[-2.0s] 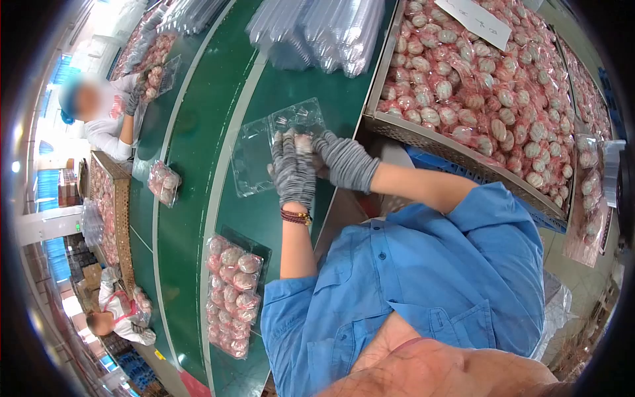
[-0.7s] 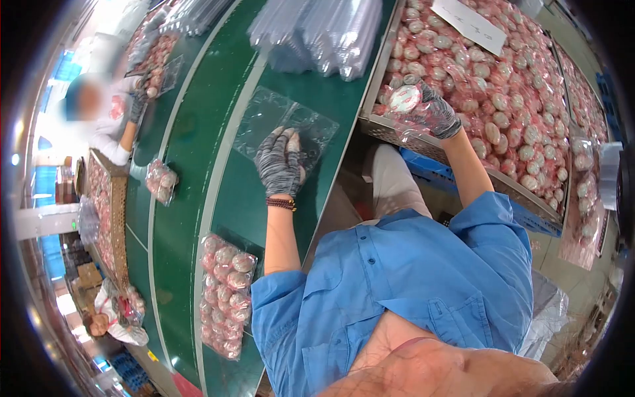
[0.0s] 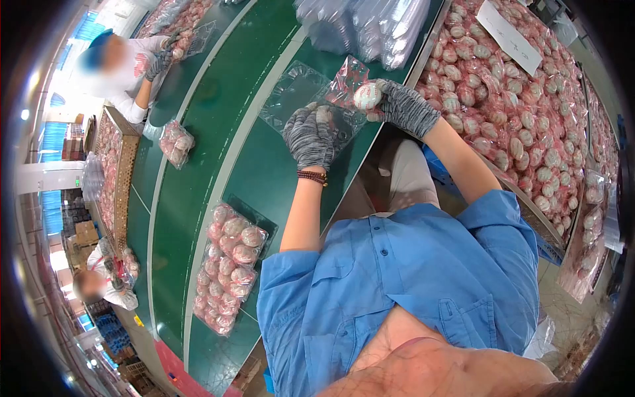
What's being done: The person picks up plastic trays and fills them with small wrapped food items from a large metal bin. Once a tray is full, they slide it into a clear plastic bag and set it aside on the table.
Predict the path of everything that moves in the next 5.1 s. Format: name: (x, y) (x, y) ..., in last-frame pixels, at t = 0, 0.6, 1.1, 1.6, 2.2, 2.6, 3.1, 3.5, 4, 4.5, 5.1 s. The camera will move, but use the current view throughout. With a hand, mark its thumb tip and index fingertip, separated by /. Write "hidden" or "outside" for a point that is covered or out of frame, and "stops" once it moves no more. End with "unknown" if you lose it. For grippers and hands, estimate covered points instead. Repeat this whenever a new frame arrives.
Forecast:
clear plastic clamshell egg tray: (312, 111) (313, 110) (316, 108) (323, 108) (322, 111) (314, 109) (296, 110) (295, 112) (300, 109) (302, 111) (324, 110)
egg in red-printed wrapper: (366, 95) (337, 93) (330, 96) stops
egg in red-printed wrapper: hidden hidden hidden (449, 102) (461, 94) (398, 121) (354, 107) (353, 113) (358, 112) (348, 127) (346, 127)
left hand: (322, 115)/(323, 109) (316, 119)/(303, 98) (335, 109)/(324, 82) (343, 97)/(314, 79) (345, 102)/(340, 88) (338, 103)/(336, 89) (335, 106)/(325, 91) (336, 107)/(330, 91) (332, 100)/(328, 91) (331, 99)/(327, 90) (342, 99)/(331, 83)
right hand: (371, 108)/(364, 87) (332, 91)/(329, 84) (331, 100)/(325, 82) (445, 107)/(444, 91) (468, 98)/(456, 92) (415, 102)/(405, 102) (366, 130)/(351, 84) (361, 124)/(348, 88) (353, 118)/(359, 106) (343, 133)/(342, 114) (342, 157)/(346, 111)

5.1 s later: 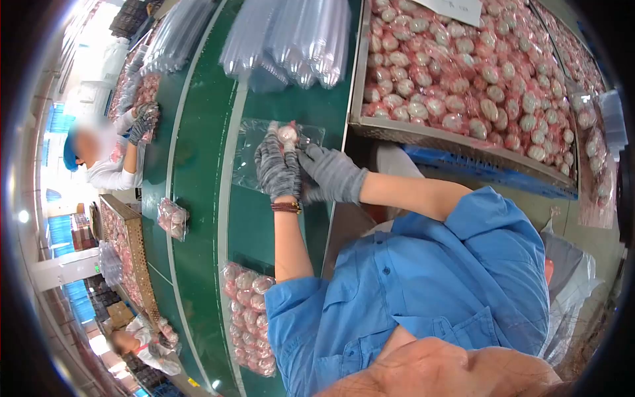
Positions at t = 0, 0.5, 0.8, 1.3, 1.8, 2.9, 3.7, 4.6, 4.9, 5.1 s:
clear plastic clamshell egg tray: (279, 157) (279, 153) (278, 151) (277, 149) (278, 147) (262, 154) (266, 161) (264, 170) stops
egg in red-printed wrapper: hidden hidden hidden (415, 109) (417, 68) (283, 135) (287, 142) (282, 132) (278, 140) (278, 140)
right hand: (311, 194)/(299, 150) (378, 119)/(378, 107) (409, 111)/(413, 102) (432, 119)/(410, 106) (425, 64)/(416, 64) (305, 144)/(291, 129) (315, 156)/(300, 123) (305, 141)/(288, 119) (316, 174)/(292, 123) (316, 185)/(289, 126)

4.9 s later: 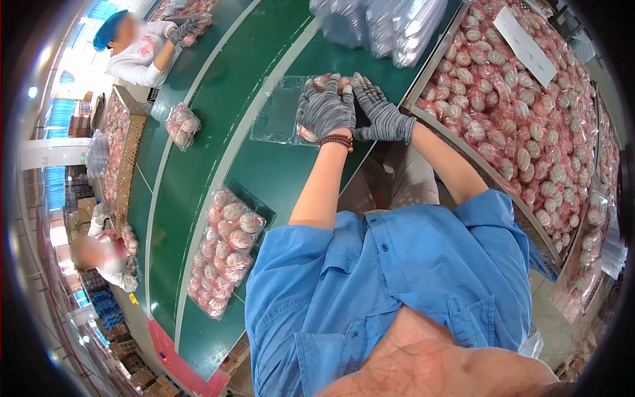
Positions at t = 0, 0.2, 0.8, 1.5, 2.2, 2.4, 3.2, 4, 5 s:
clear plastic clamshell egg tray: (308, 109) (308, 111) (309, 111) (330, 114) (324, 114) (323, 114) (329, 126) (340, 115) (262, 180)
left hand: (349, 86)/(334, 77) (344, 85)/(331, 77) (255, 100)/(244, 100) (348, 100)/(335, 71) (348, 92)/(341, 69) (344, 88)/(338, 71) (308, 110)/(306, 93) (289, 144)/(294, 145) (283, 160)/(254, 141)
right hand: (355, 135)/(354, 79) (351, 145)/(351, 81) (338, 143)/(338, 82) (337, 141)/(348, 91) (355, 96)/(356, 100) (350, 95)/(354, 99) (382, 118)/(380, 114) (355, 102)/(354, 102) (301, 131)/(292, 117)

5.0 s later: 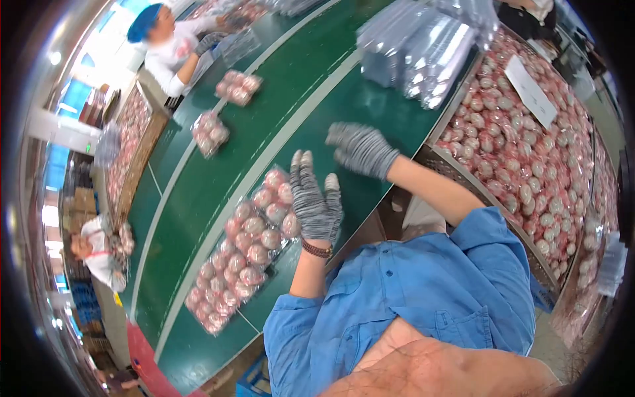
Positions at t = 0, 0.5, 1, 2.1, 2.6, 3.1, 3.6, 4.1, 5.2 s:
clear plastic clamshell egg tray: hidden (415, 47) (369, 127) (385, 147) (374, 141) (361, 146) (354, 142) stops
egg in red-printed wrapper: hidden hidden hidden hidden hidden hidden hidden (408, 178) (353, 202)
left hand: (331, 176)/(306, 152) (422, 82)/(421, 52) (371, 151)/(371, 146) (397, 185)/(402, 167) (396, 198)/(394, 179) (393, 185)/(389, 170) (443, 205)/(419, 158) (385, 179)/(381, 176) (324, 201)/(325, 197)
right hand: (341, 154)/(335, 140) (437, 81)/(430, 57) (455, 84)/(452, 72) (478, 165)/(470, 153) (453, 130)/(448, 117) (447, 133)/(445, 119) (455, 147)/(449, 135) (406, 191)/(401, 165) (365, 216)/(359, 207)

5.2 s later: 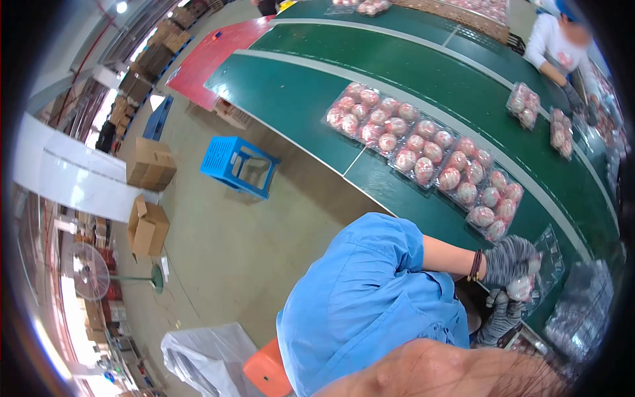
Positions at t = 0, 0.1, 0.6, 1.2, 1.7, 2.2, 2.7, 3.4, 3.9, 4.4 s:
clear plastic clamshell egg tray: (541, 266) (541, 266) (541, 266) (541, 266) (541, 266) (541, 266) (548, 274) (541, 285) (540, 281) (543, 287)
egg in red-printed wrapper: (520, 288) (520, 285) (524, 305) (522, 309) (504, 303) (542, 304) (541, 263) (534, 273) (535, 265) (538, 268)
left hand: (532, 269)/(530, 266) (536, 266)/(531, 268) (530, 307)/(531, 297) (536, 295)/(535, 293) (518, 284)/(522, 277) (520, 276)/(537, 252) (524, 269)/(538, 244) (540, 267)/(543, 264) (537, 270)/(542, 261) (536, 280)/(540, 269)
right hand: (501, 295)/(507, 288) (502, 296)/(507, 290) (516, 315)/(525, 301) (514, 312)/(536, 304) (492, 312)/(524, 289) (545, 312)/(545, 298) (542, 263)/(545, 259) (524, 286)/(538, 273) outside outside

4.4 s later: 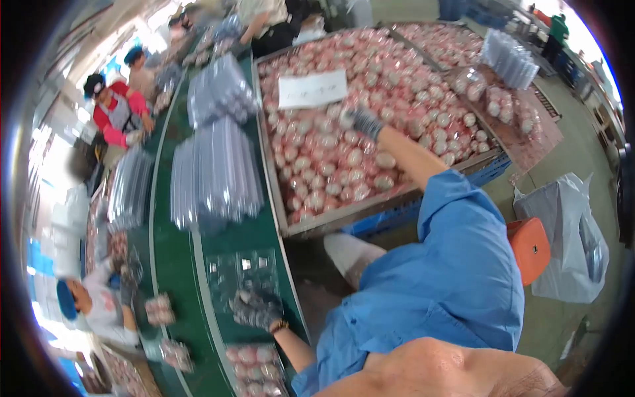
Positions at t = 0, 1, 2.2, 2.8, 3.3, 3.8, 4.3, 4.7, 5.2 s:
clear plastic clamshell egg tray: (243, 282) (243, 284) (244, 294) (242, 290) (241, 292) (238, 295) (236, 298) (237, 299) (239, 290)
egg in red-printed wrapper: (347, 118) (241, 281) (246, 288) (244, 281) (241, 281) (237, 280) (239, 283) (243, 281) (246, 276)
egg in red-printed wrapper: hidden hidden hidden hidden (328, 133) (283, 226) (260, 287) (265, 289) hidden
left hand: (247, 294)/(240, 294) (243, 294)/(233, 291) (245, 287)/(236, 283) (251, 277)/(241, 273) (251, 277)/(246, 277) (241, 283)/(244, 277) (239, 283)/(244, 277) (241, 281)/(242, 276) (251, 273)/(241, 273)
right hand: (345, 111)/(342, 109) (251, 283)/(240, 281) (252, 282)/(241, 281) (317, 201)/(309, 192) (324, 137)/(320, 127) (287, 221)/(277, 221) (265, 296)/(256, 279) (268, 293)/(257, 281) (276, 287)/(265, 275)

